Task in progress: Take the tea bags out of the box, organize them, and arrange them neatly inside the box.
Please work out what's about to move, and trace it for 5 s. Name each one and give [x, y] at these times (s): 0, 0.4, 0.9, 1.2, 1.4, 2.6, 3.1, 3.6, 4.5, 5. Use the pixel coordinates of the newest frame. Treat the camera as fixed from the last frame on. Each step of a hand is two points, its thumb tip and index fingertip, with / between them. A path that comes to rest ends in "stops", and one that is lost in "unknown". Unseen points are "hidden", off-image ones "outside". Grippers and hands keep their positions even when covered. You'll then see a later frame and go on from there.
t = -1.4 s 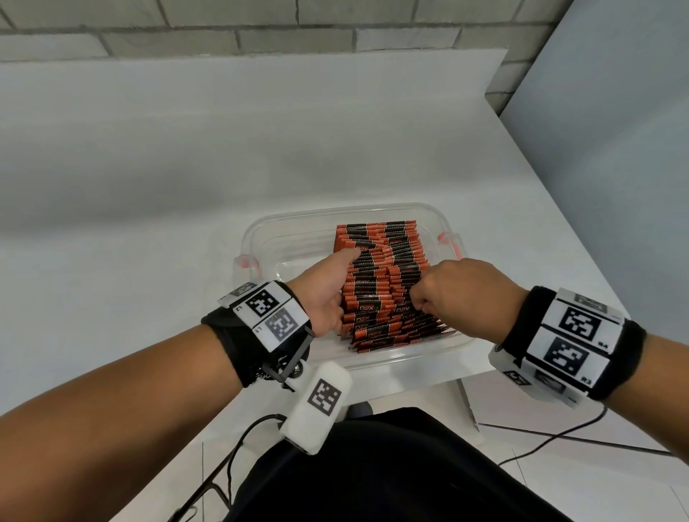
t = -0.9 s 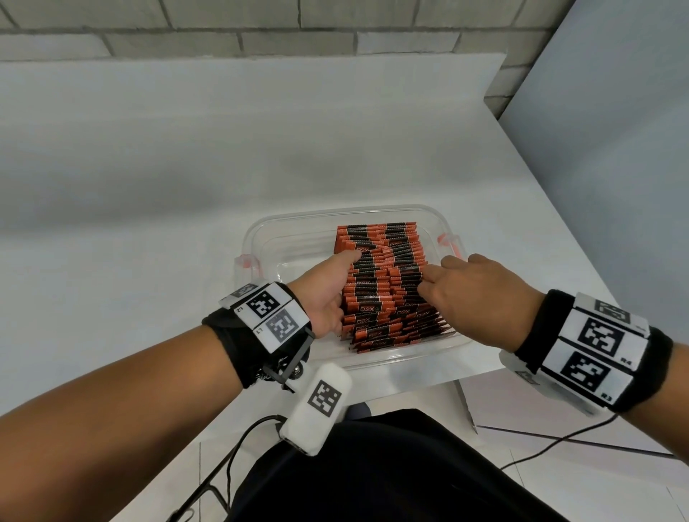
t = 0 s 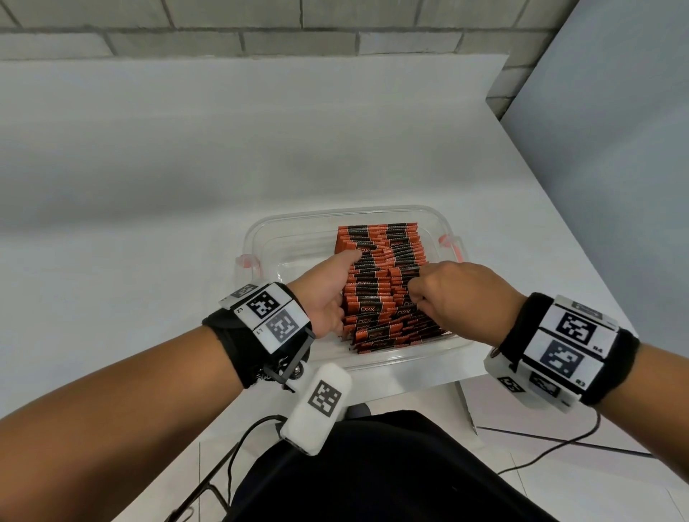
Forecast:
left hand: [368, 255]/[377, 280] [369, 255]/[377, 282] [369, 257]/[378, 281] [362, 261]/[364, 285] [367, 266]/[363, 301] [375, 257]/[393, 290] [378, 266]/[386, 302] [381, 266]/[388, 297] [372, 246]/[383, 279] [355, 223]/[380, 258]
right hand: [416, 291]/[415, 299] [426, 285]/[424, 295] [432, 284]/[430, 299] [436, 289]/[430, 300] [429, 300]/[422, 298] [407, 251]/[410, 267] [410, 266]/[402, 284] [402, 262]/[399, 281] [416, 249]/[408, 270] [412, 228]/[419, 245]

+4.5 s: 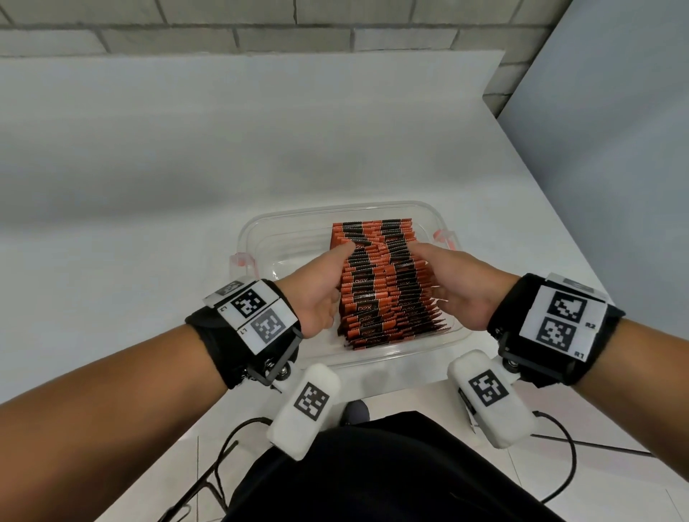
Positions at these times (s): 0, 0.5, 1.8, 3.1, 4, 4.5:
row of orange and black tea bags: [382, 283] [384, 282] [379, 280] [381, 280] [337, 158] [319, 112]
clear plastic box with pink latches: [347, 283] [347, 283] [347, 283] [351, 285] [316, 170] [301, 122]
left hand: [363, 243]/[375, 276] [347, 221]/[372, 255] [339, 206]/[365, 237] [243, 305]/[229, 300] [233, 206]/[223, 189] [228, 151]/[214, 136]
right hand: [408, 247]/[400, 268] [405, 225]/[413, 243] [401, 202]/[388, 230] [462, 293]/[460, 300] [405, 191]/[412, 177] [379, 148]/[385, 131]

